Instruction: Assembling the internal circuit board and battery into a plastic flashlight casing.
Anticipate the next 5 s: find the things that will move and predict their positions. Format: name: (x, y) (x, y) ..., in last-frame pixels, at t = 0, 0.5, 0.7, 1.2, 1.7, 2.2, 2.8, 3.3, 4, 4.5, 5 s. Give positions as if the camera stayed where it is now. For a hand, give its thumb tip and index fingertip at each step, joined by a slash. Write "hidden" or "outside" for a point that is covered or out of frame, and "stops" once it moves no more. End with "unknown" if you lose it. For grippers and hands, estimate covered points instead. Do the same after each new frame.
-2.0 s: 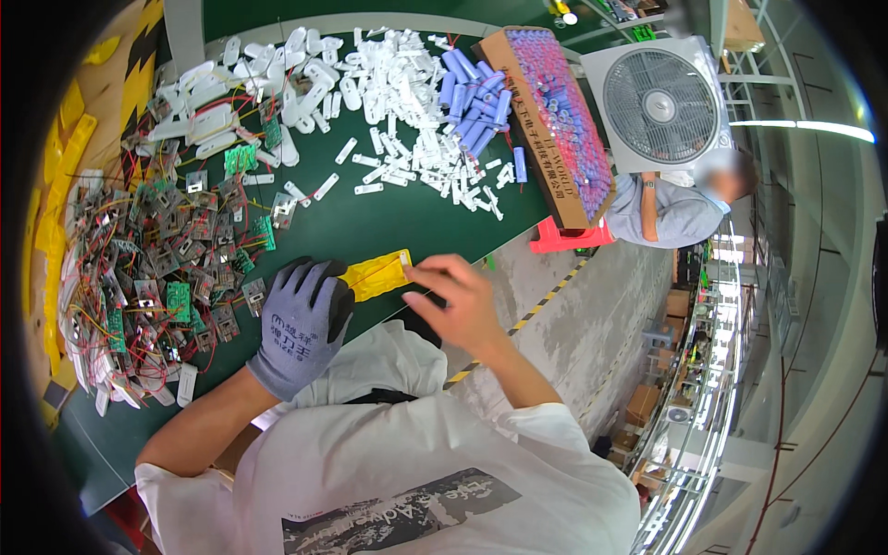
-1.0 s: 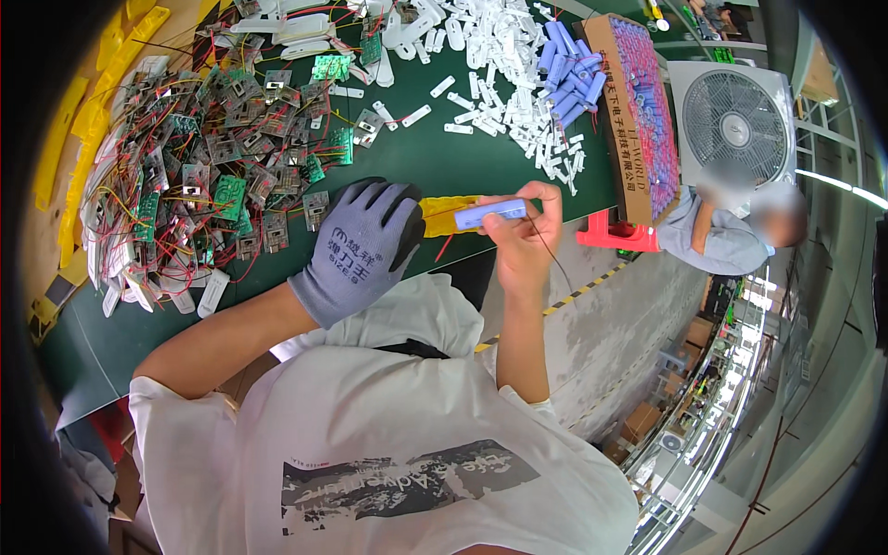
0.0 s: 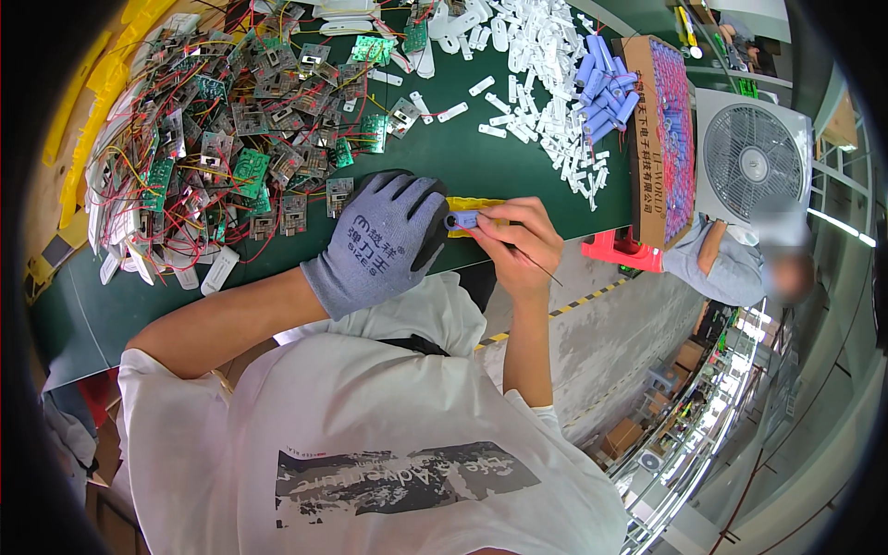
yellow flashlight casing half: (450, 217) (453, 218) (457, 220) (457, 212) (417, 192) (413, 191) (398, 186) (388, 181) (416, 192) (415, 211) (393, 202)
purple cylindrical battery with wires: (472, 219) (471, 218) (476, 220) (479, 216) (444, 235) (401, 222) hidden hidden hidden hidden hidden
small white plastic switch piece: hidden hidden hidden hidden hidden hidden hidden hidden (451, 205) (440, 206) (417, 199)
right hand: (467, 230)/(480, 224) (479, 226)/(483, 216) (478, 228)/(482, 219) (470, 232)/(477, 218) (420, 255)/(463, 225) (514, 128)/(518, 118) (462, 37)/(472, 29) (438, 33)/(448, 22) (436, 208)/(442, 201) (421, 225)/(443, 194) (406, 223)/(424, 187)

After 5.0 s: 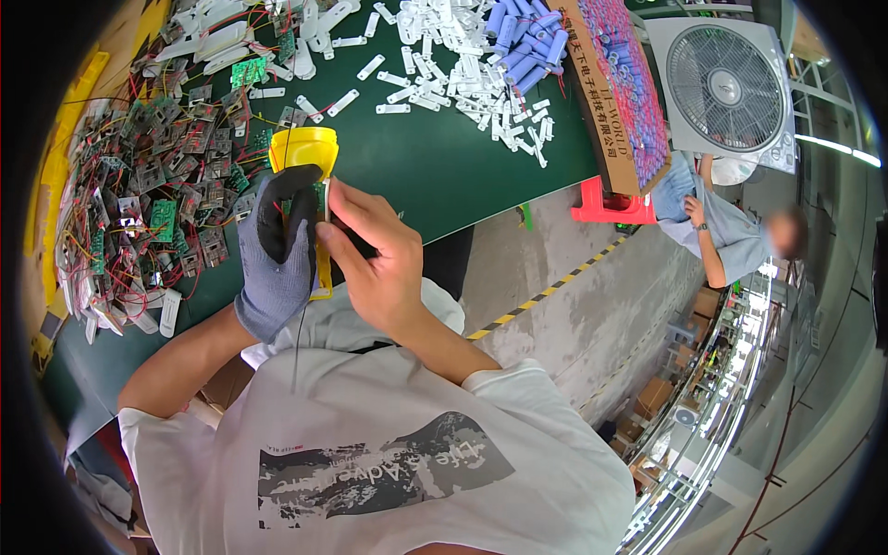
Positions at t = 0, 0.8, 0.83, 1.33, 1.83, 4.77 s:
yellow flashlight casing half: (308, 211) (312, 225) (308, 228) (328, 218) outside hidden
left hand: (306, 206)/(311, 178) (315, 209)/(320, 175) (314, 209)/(320, 176) (293, 195)/(293, 161) outside unknown
right hand: (324, 228)/(331, 187) (339, 215)/(338, 182) (337, 216)/(335, 182) (325, 216)/(325, 181) (739, 531)/(779, 547) unknown

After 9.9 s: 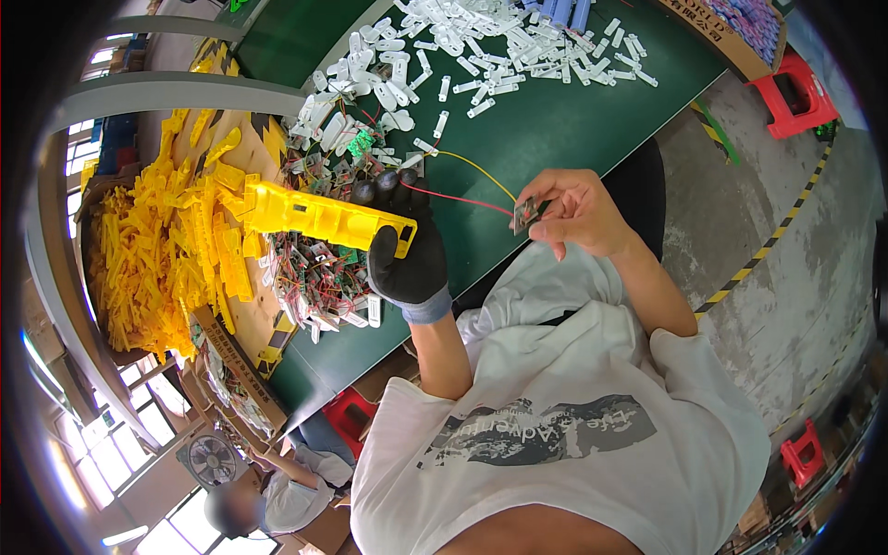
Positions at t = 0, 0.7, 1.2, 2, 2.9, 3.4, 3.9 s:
yellow flashlight casing half: (327, 219) (378, 207) (310, 199) (321, 176) (394, 144) (389, 157) (383, 170)
green circuit board with wires and white tab: (526, 215) (561, 165) (521, 170) (448, 139) (446, 135) (444, 144) (444, 160)
left hand: (386, 237)/(363, 187) (451, 272)/(406, 224) (424, 199)/(376, 175) (450, 168)/(397, 145) (421, 167)/(400, 130) (427, 157)/(397, 134) (417, 170)/(389, 151)
right hand: (531, 239)/(518, 212) (570, 170)/(533, 140) (540, 162)/(504, 150) (493, 157)/(479, 134) (458, 130)/(454, 125) (457, 135)/(454, 139) (457, 157)/(456, 155)

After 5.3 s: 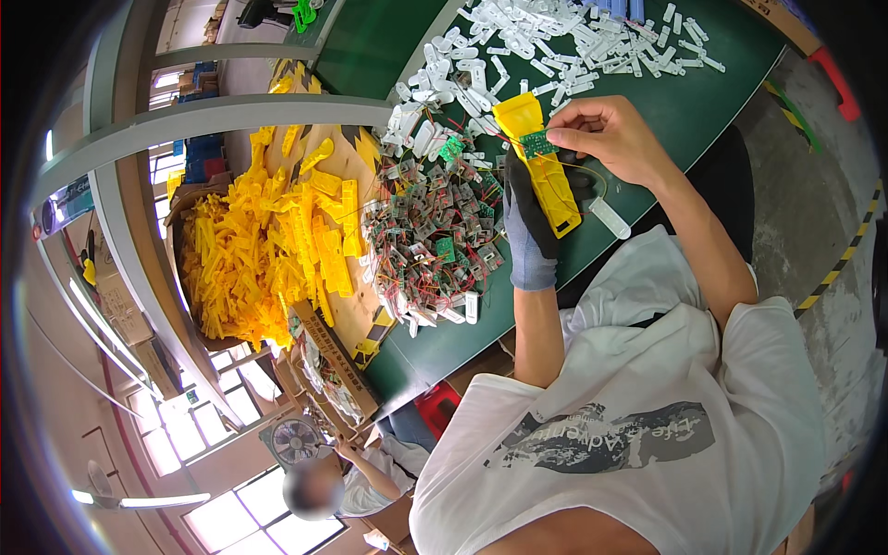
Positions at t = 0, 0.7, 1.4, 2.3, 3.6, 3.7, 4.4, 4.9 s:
yellow flashlight casing half: (538, 164) (544, 165) (548, 168) (545, 171) (454, 118) (414, 123) (273, 250) (266, 268)
green circuit board with wires and white tab: (537, 144) (540, 145) (545, 146) (536, 148) (436, 114) (392, 117) (253, 263) (247, 284)
left hand: (506, 162)/(547, 150) (513, 161)/(549, 154) (520, 164)/(548, 155) (523, 165)/(546, 159) (429, 130)/(448, 93) (386, 136)/(404, 100) (255, 272)/(244, 265) (235, 310)/(219, 274)
right hand: (554, 139)/(550, 135) (554, 140)/(553, 137) (559, 139)/(561, 136) (556, 154)/(566, 155) (562, 189)/(561, 163) (539, 177)/(539, 153) (378, 171)/(346, 142) (353, 187)/(331, 152)

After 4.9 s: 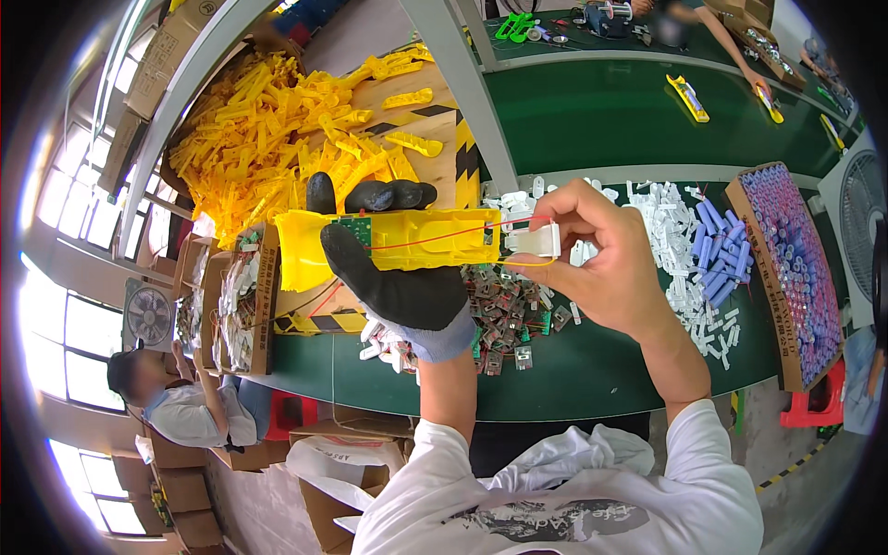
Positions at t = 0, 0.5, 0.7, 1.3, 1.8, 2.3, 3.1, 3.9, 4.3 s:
yellow flashlight casing half: (390, 243) (380, 249) (380, 239) (393, 252) (468, 211) (527, 153) (530, 200) (564, 394) (590, 376)
green circuit board with wires and white tab: (352, 232) (358, 237) (360, 225) (335, 254) (408, 184) (480, 152) hidden hidden hidden
left hand: (323, 246)/(322, 182) (325, 247)/(329, 178) (325, 235)/(335, 170) (330, 241)/(357, 182) (369, 188)/(436, 151) (517, 271)/(501, 257) (542, 247)/(519, 224) (547, 411)/(547, 400) (573, 385)/(574, 378)
right hand: (520, 268)/(537, 230) (505, 280)/(522, 244) (510, 273)/(528, 237) (513, 256)/(484, 203) (563, 254)/(493, 199) (620, 153)/(577, 148) (601, 179)/(540, 164) (608, 381)/(593, 368) (699, 342)/(698, 333)

